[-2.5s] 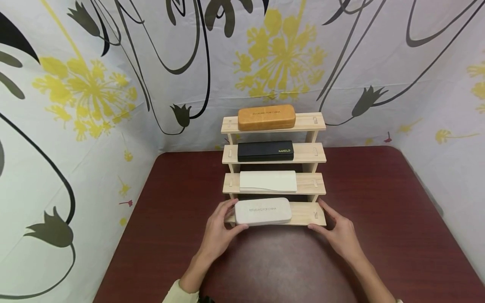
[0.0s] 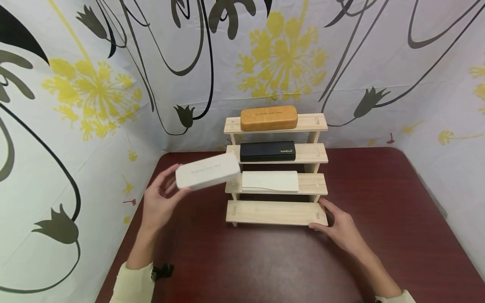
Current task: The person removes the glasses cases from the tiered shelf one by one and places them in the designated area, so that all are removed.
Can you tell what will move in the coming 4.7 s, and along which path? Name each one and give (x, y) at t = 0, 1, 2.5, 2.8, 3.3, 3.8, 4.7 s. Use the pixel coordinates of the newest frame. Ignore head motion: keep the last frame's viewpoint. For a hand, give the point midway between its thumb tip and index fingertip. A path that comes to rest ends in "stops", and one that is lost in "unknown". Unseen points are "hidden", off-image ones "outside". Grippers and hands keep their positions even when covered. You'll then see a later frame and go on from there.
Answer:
rounded off-white glasses case with lettering: (208, 172) (188, 160) (191, 162) stops
left hand: (189, 177) (174, 165) (181, 167) (182, 167) (182, 167) (181, 167) (182, 160)

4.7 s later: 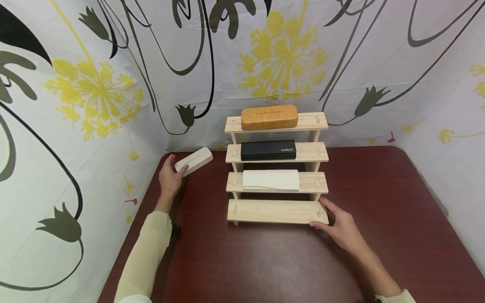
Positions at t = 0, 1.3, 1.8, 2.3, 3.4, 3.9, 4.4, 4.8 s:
left hand: (184, 160) (184, 163) (187, 154) (199, 149) (238, 165) (248, 172) (250, 175) (254, 178)

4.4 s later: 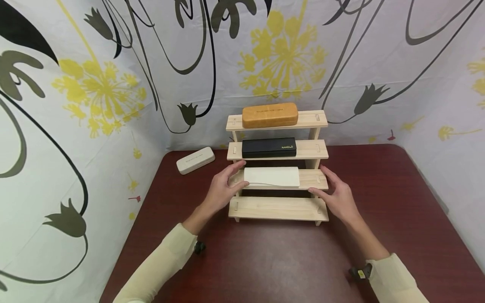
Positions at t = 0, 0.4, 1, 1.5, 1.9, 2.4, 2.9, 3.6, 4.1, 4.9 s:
white glasses case with flap: (272, 178) (272, 178) (272, 178) (273, 178) (274, 177) (273, 179) (272, 180) (262, 178) (254, 175) (235, 174)
left hand: (251, 172) (255, 175) (256, 177) (256, 179) (257, 178) (256, 180) (255, 181) (245, 179) (236, 177) (216, 177)

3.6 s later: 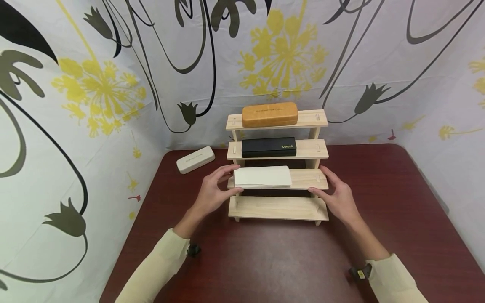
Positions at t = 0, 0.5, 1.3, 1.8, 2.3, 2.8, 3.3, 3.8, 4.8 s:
white glasses case with flap: (262, 178) (254, 175) (235, 173) (225, 174) (219, 176) (215, 178) (208, 178) (206, 174) (204, 174)
left hand: (245, 178) (236, 176) (216, 177) (208, 179) (202, 181) (197, 184) (191, 183) (189, 180) (192, 179)

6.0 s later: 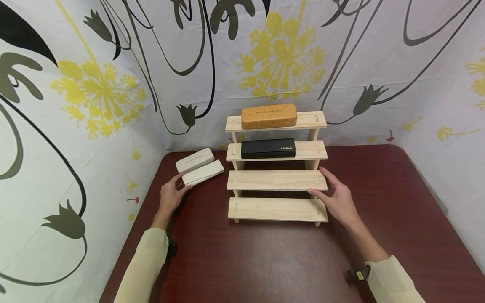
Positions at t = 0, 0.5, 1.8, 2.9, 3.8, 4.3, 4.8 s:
left hand: (192, 180) (191, 180) (188, 176) (183, 174) (179, 173) (183, 169) (192, 163)
right hand: (319, 179) (319, 179) (320, 179) (319, 179) (319, 178) (320, 176) (323, 167)

